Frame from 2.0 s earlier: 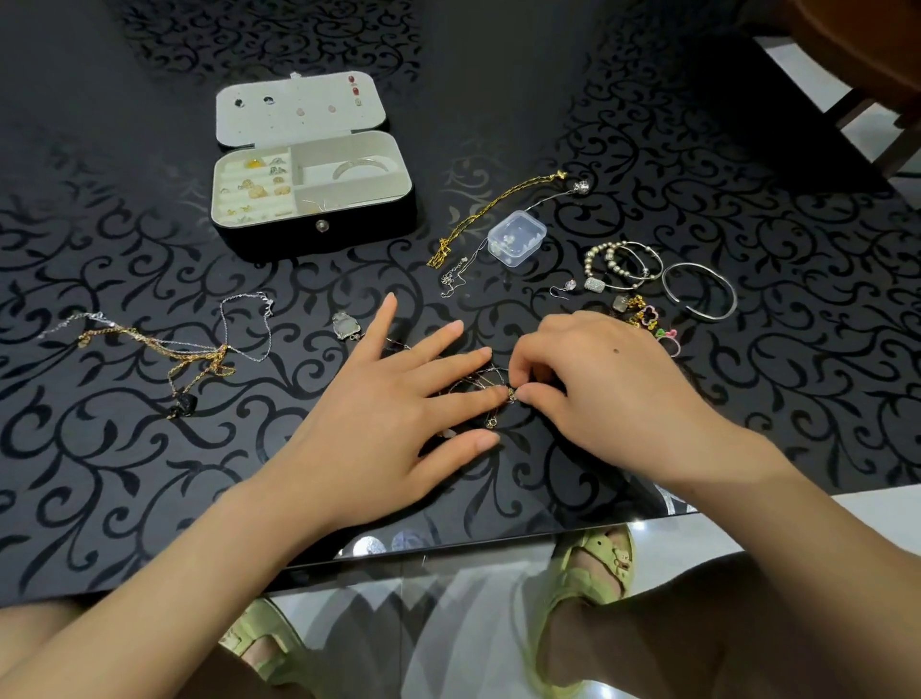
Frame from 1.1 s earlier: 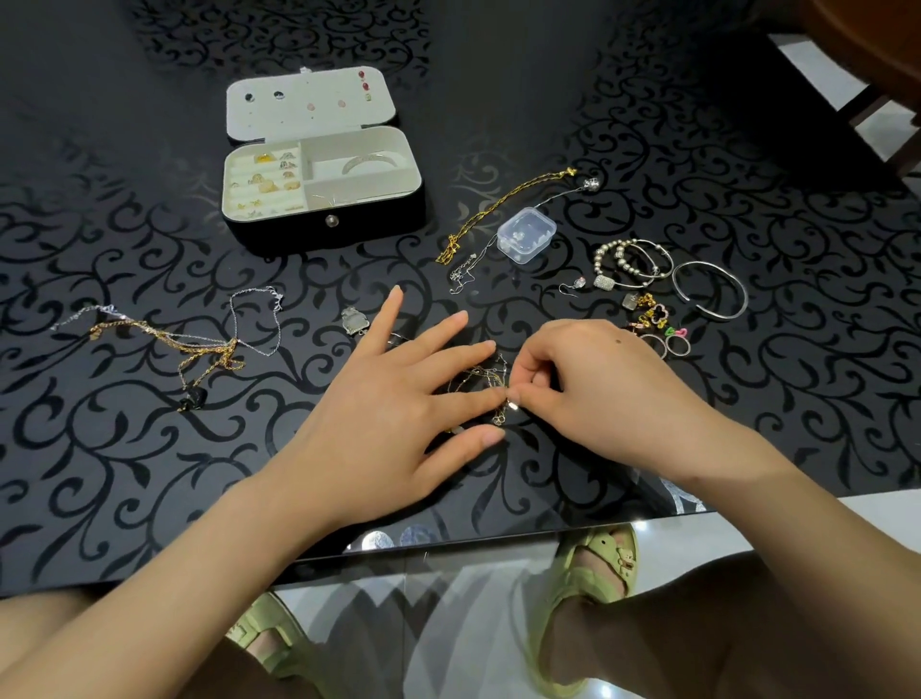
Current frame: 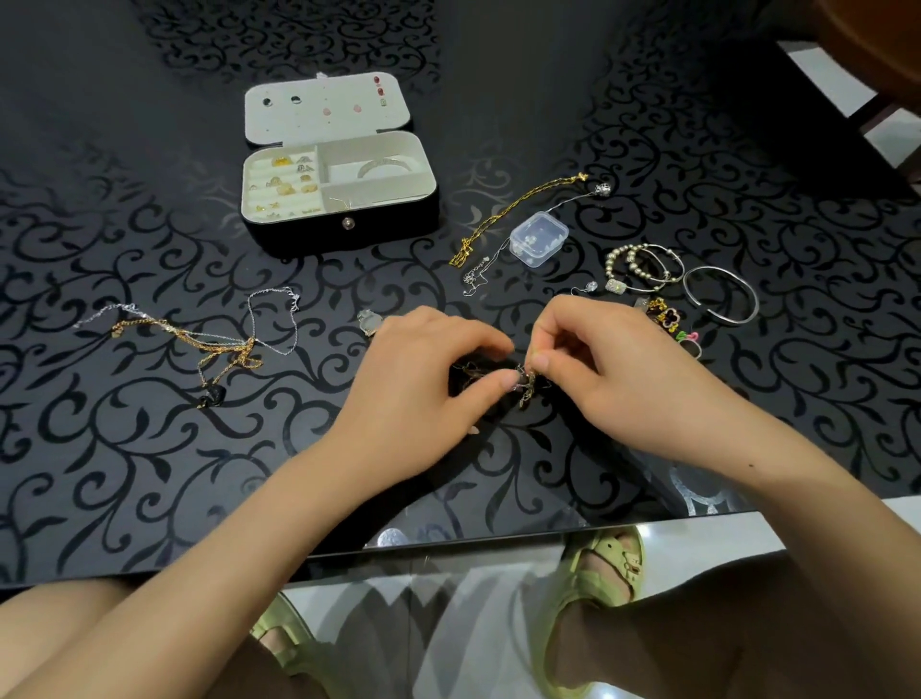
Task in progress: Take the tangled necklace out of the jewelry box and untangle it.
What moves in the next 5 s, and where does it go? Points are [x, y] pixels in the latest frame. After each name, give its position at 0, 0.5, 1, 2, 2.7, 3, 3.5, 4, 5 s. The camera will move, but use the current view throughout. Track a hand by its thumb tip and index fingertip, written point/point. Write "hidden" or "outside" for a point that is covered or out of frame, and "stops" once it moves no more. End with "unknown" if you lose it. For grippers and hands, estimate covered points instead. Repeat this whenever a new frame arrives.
tangled gold and silver necklaces with pale pendant and butterfly charm: [521, 382] [524, 378] [525, 380] [526, 390] [535, 399] [537, 396] [536, 396] [527, 398] [538, 384]
left hand: [523, 367]/[516, 354] [522, 355]/[529, 366] [508, 341]/[518, 358] [517, 352]/[520, 371] [540, 426]/[515, 436] [538, 397]/[533, 380] [532, 373]/[531, 385] [524, 358]/[525, 380] [525, 392]/[501, 388]
right hand: [527, 352]/[532, 362] [532, 353]/[532, 362] [543, 376]/[523, 362] [548, 379]/[537, 372] [547, 360]/[542, 366] [545, 356]/[535, 361] [549, 375]/[536, 380] [526, 385]/[531, 401] [552, 371]/[547, 388]

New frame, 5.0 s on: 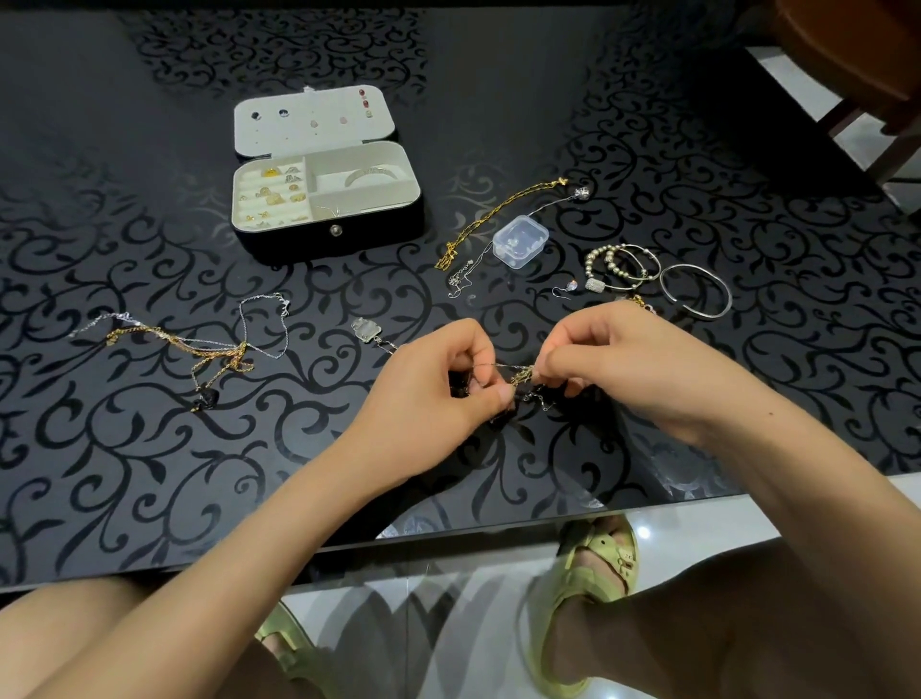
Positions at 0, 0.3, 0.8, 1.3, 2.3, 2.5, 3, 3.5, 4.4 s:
tangled gold and silver necklaces with pale pendant and butterfly charm: [520, 379] [520, 388] [506, 386] [499, 381] [508, 374] [503, 371] [502, 378] [498, 379] [496, 369]
left hand: [508, 388]/[484, 384] [521, 393]/[516, 371] [501, 360]/[506, 382] [498, 345]/[501, 376] [505, 362]/[509, 375] [500, 376]/[501, 376] [505, 370]/[510, 388] [502, 360]/[508, 393] [493, 370]/[490, 387]
right hand: [533, 367]/[529, 383] [528, 371]/[520, 382] [530, 371]/[525, 378] [499, 379]/[506, 370] [526, 362]/[520, 374] [518, 358]/[521, 374] [517, 352]/[517, 346] [513, 364]/[504, 371] [509, 365]/[513, 375]

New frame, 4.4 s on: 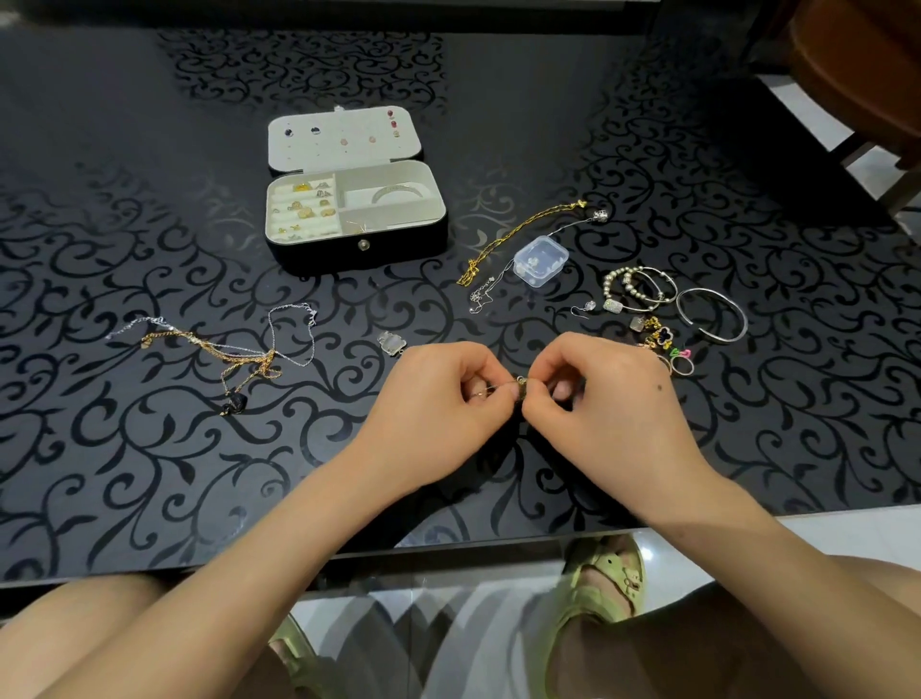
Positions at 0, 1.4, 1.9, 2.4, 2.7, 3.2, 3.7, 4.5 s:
tangled gold and silver necklaces with pale pendant and butterfly charm: [518, 385] [517, 395] [515, 393] [508, 400] [511, 402] [508, 400] stops
left hand: [514, 386]/[511, 402] [516, 380]/[515, 396] [510, 363]/[509, 382] [511, 378]/[505, 374] [525, 387]/[503, 369] [509, 380]/[496, 370] [499, 386]/[491, 373] [507, 395]/[523, 383]
right hand: [531, 382]/[535, 391] [534, 392]/[532, 403] [532, 400]/[530, 405] [520, 393]/[514, 400] [522, 385]/[521, 390] [510, 386]/[519, 403] [514, 398]/[519, 403] [515, 403]/[520, 397]

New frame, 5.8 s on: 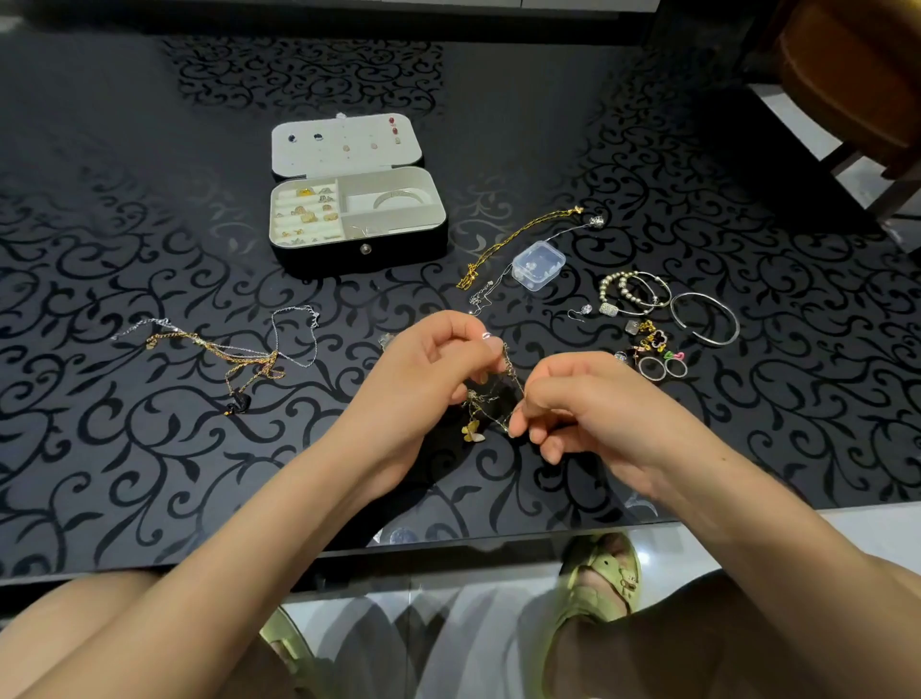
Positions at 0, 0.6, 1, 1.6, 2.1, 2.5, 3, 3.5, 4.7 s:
tangled gold and silver necklaces with pale pendant and butterfly charm: [492, 395] [480, 397] [518, 400] [526, 433] [516, 412] [502, 393] [471, 390] [486, 388] [469, 382]
left hand: [505, 347]/[495, 353] [509, 353]/[505, 349] [508, 364]/[531, 353] [522, 503]/[547, 489] [471, 400]/[475, 374] [490, 406]/[468, 347] [446, 420]/[457, 328] [501, 466]/[510, 407] [503, 502]/[522, 422]
right hand: [524, 415]/[531, 414] [501, 371]/[501, 379] [571, 345]/[573, 353] [592, 482]/[597, 483] [592, 506]/[601, 513] [567, 422]/[567, 431] [504, 386]/[509, 380] [522, 349]/[523, 363] [498, 306]/[507, 316]

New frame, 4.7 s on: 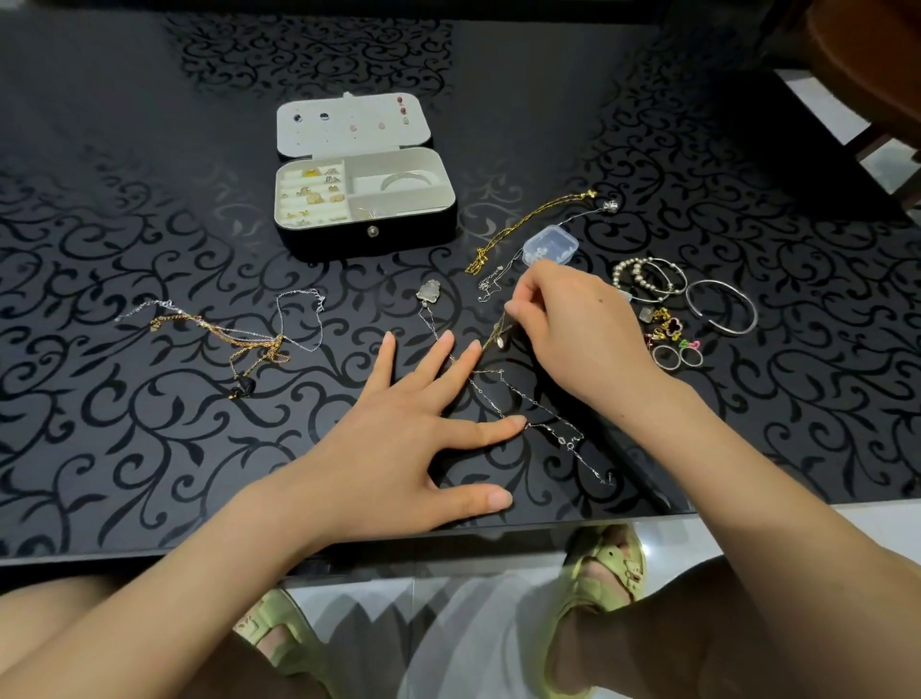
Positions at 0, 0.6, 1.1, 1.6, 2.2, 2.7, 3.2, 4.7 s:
tangled gold and silver necklaces with pale pendant and butterfly charm: [478, 369] [465, 371] [456, 370] [447, 370] [465, 372] [464, 375] [460, 376] [450, 369]
left hand: [512, 491]/[533, 411] [499, 449]/[514, 388] [435, 400]/[436, 333] [443, 404]/[414, 395] [392, 367]/[438, 355] [403, 380]/[456, 372] [394, 387]/[452, 370] [386, 390]/[441, 369]
right hand: [508, 291]/[517, 301] [491, 324]/[509, 323] [498, 432]/[519, 402] [441, 327]/[455, 335] [473, 351]/[475, 353] [455, 356]/[465, 363] [466, 352]/[466, 365] [447, 346]/[453, 356]

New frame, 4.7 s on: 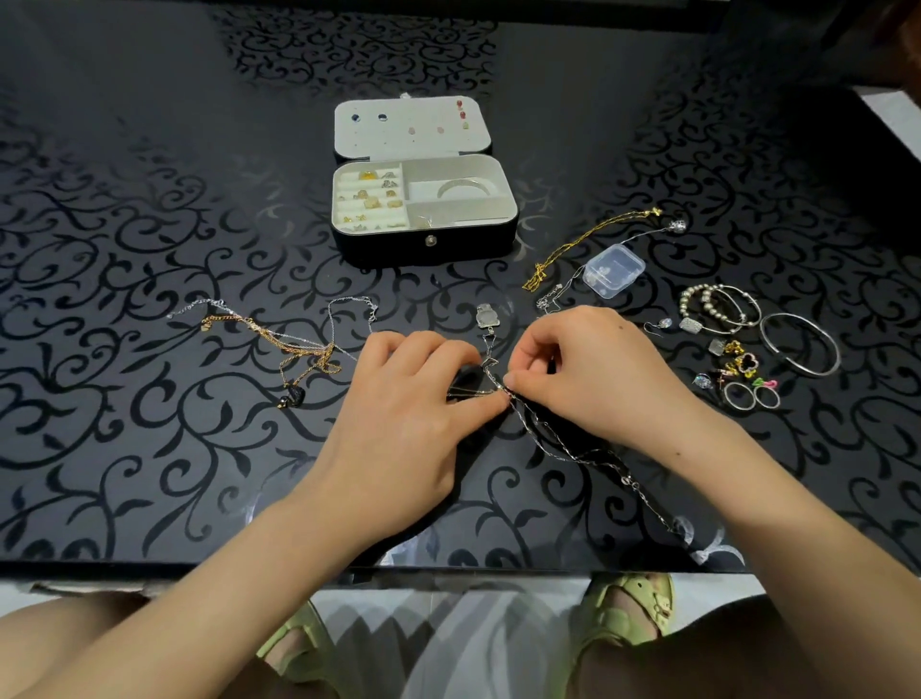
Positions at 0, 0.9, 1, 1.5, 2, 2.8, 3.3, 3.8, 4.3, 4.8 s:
left hand: [442, 412]/[496, 391] [437, 405]/[492, 382] [441, 401]/[491, 379] [439, 401]/[489, 380] [438, 402]/[486, 379] [440, 400]/[485, 377] [453, 394]/[500, 377] [450, 397]/[495, 381] [449, 395]/[495, 385] [444, 381]/[498, 376]
right hand: [505, 368]/[512, 380] [521, 365]/[520, 381] [521, 372]/[526, 387] [540, 377]/[552, 386] [550, 367]/[559, 374] [581, 357]/[583, 359] [517, 359]/[525, 368] [530, 341]/[538, 364] [516, 335]/[517, 349] [531, 348]/[548, 349]

